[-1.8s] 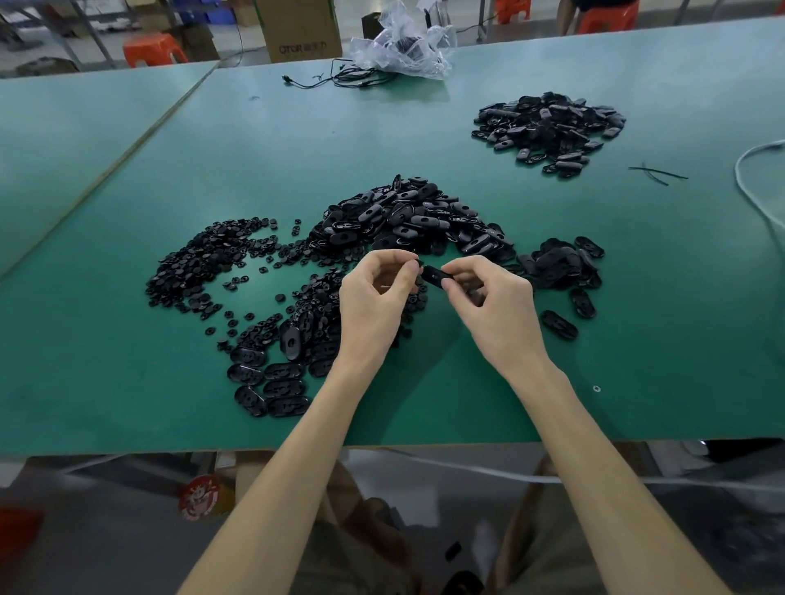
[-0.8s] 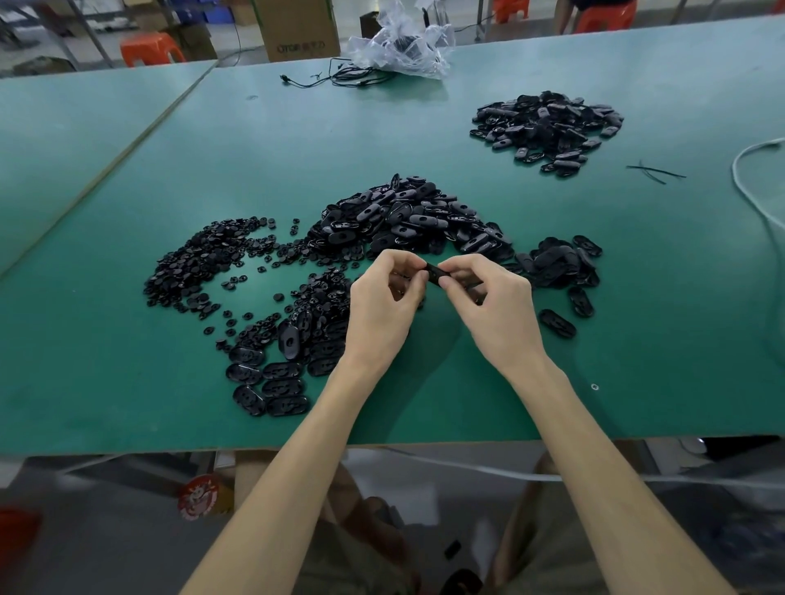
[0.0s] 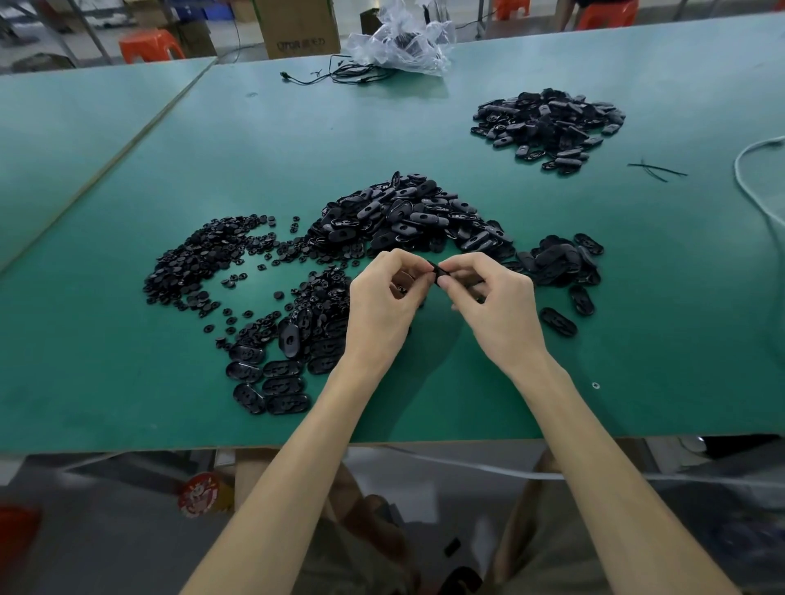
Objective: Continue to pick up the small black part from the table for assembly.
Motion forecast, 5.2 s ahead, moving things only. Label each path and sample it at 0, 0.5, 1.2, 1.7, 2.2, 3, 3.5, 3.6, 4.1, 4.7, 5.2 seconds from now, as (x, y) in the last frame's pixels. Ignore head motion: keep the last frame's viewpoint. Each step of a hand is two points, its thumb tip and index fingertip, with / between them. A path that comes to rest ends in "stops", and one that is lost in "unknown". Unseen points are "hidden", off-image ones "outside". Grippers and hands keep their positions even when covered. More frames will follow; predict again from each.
left hand: (428, 278)/(428, 275) (428, 278)/(420, 263) (429, 275)/(429, 263) (432, 283)/(440, 264) (426, 287)/(439, 270) (432, 276)/(436, 255) (435, 284)/(448, 255) (440, 286)/(448, 266) (436, 292)/(444, 275) (384, 286)/(371, 253) (395, 274)/(397, 272)
right hand: (443, 280)/(441, 270) (444, 285)/(441, 272) (445, 276)/(439, 272) (451, 271)/(447, 268) (445, 278)/(446, 268) (464, 270)/(445, 262) (536, 274)/(584, 239) (538, 274)/(580, 240) (470, 264)/(471, 258) (459, 273)/(456, 273) (457, 275)/(452, 276)

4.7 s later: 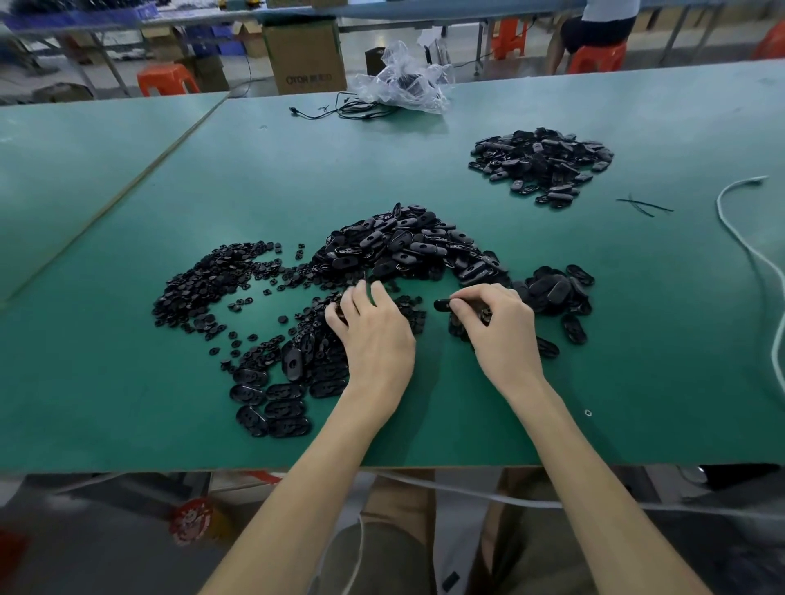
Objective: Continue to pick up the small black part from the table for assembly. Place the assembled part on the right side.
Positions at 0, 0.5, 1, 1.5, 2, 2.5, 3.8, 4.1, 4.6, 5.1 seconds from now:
left hand: (384, 312)/(372, 279) (394, 300)/(397, 298) (409, 291)/(417, 285) (423, 304)/(422, 291) (433, 304)/(424, 309) (434, 305)/(431, 312) (436, 313)/(438, 301) (425, 297)/(422, 297) (437, 307)/(432, 305) (424, 300)/(425, 294)

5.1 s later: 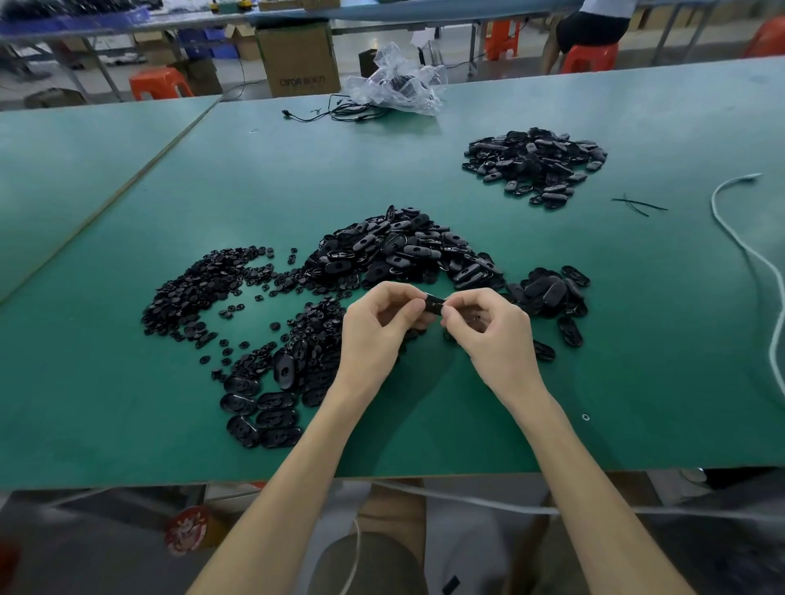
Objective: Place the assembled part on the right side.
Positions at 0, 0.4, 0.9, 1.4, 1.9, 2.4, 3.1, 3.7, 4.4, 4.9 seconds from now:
black oval plastic shell: (434, 304) (435, 305) (436, 306) (425, 308) (425, 312) (422, 316) (430, 305) hidden hidden hidden
black oval plastic shell: hidden hidden hidden hidden hidden hidden hidden hidden (430, 320) (444, 308)
left hand: (418, 305)/(419, 299) (426, 310)/(426, 300) (430, 314)/(427, 303) (424, 316)/(429, 298) (428, 318)/(432, 307) (424, 326)/(431, 316) (427, 311)/(427, 295) (442, 316)/(441, 317) (423, 303)/(425, 303) (412, 313)/(411, 308)
right hand: (447, 311)/(446, 309) (447, 311)/(446, 310) (449, 310)/(450, 310) (441, 316)/(435, 313) (443, 315)/(432, 307) (435, 320)/(431, 306) (456, 308)/(439, 300) (520, 302)/(553, 270) (444, 310)/(429, 292) (451, 302)/(449, 283)

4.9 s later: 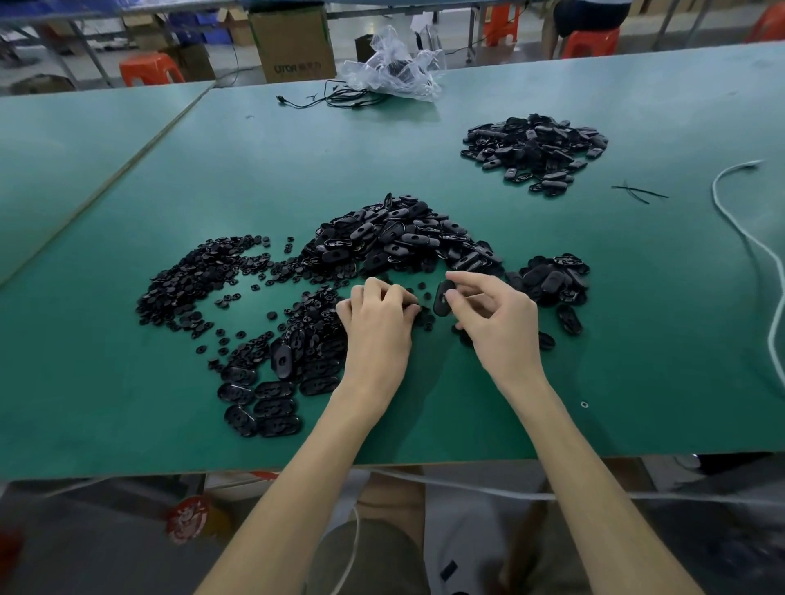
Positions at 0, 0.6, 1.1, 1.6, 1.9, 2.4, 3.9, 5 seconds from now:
left hand: (412, 303)/(410, 298) (422, 297)/(417, 302) (420, 300)/(430, 291) (426, 305)/(428, 296) (433, 304)/(435, 300) (430, 306)/(435, 296) (430, 305)/(431, 300) (442, 315)/(432, 297)
right hand: (452, 292)/(449, 273) (455, 292)/(456, 283) (455, 293)/(453, 277) (453, 297)/(448, 284) (448, 300)/(445, 285) (452, 298)/(447, 287) (451, 299)/(442, 291) (454, 296)/(436, 290)

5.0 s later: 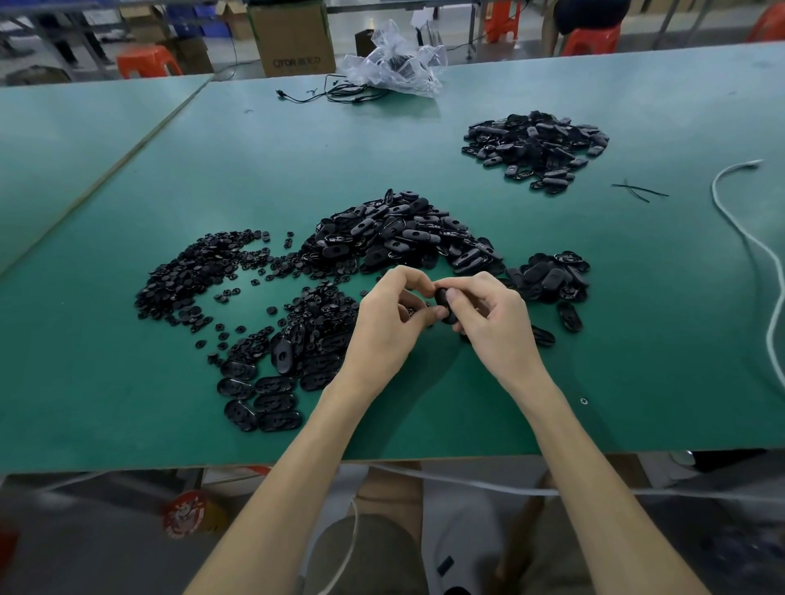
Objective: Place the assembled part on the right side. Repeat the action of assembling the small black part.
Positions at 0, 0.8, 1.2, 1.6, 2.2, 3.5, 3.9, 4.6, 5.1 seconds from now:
black oval plastic shell: (445, 304) (444, 304) (438, 296) (427, 287) (433, 293) (441, 298) (440, 298) (421, 301) (433, 291)
left hand: (442, 310)/(432, 292) (445, 311)/(423, 290) (442, 307)/(429, 284) (430, 299)/(430, 287) (434, 299)/(432, 295) (435, 301)/(438, 306) (434, 303)/(437, 305) (426, 308)/(423, 308) (427, 295)/(430, 291)

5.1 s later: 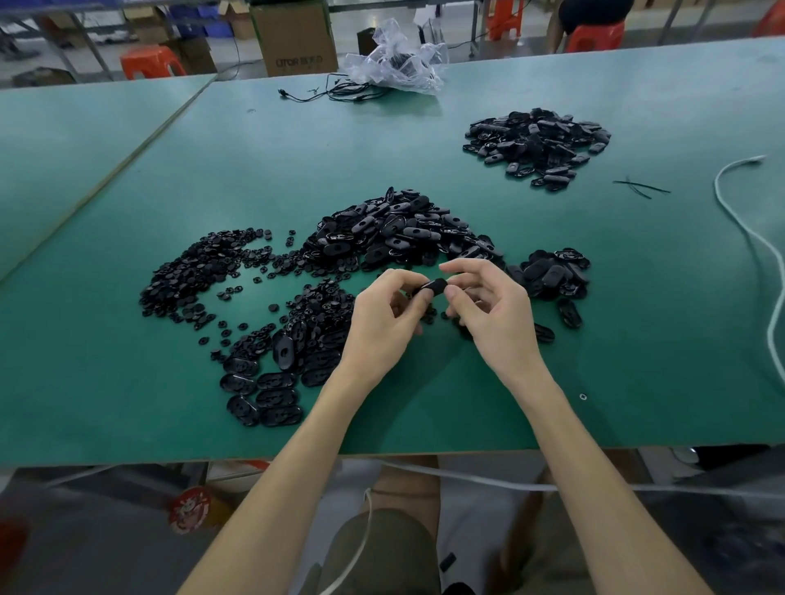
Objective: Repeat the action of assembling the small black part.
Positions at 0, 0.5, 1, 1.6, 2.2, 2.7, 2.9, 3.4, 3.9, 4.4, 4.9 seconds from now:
black oval plastic shell: hidden hidden (466, 301) (466, 301) (470, 295) (467, 294) (458, 295) (444, 297) stops
left hand: (427, 292)/(430, 289) (434, 293)/(430, 280) (423, 304)/(422, 290) (421, 297)/(422, 299) (429, 299)/(427, 298) (421, 291)/(423, 294) (425, 293)/(425, 293) (423, 296)/(428, 296) (415, 289)/(426, 285) (408, 287)/(420, 284) (404, 288)/(417, 281)
right hand: (450, 291)/(443, 274) (461, 285)/(446, 279) (528, 283)/(571, 252) (486, 280)/(481, 262) (469, 291)/(463, 278) (484, 284)/(476, 274) (473, 283)/(466, 273) (455, 281)/(450, 272) (448, 287)/(439, 279) (454, 282)/(450, 274) (454, 283)/(448, 278)

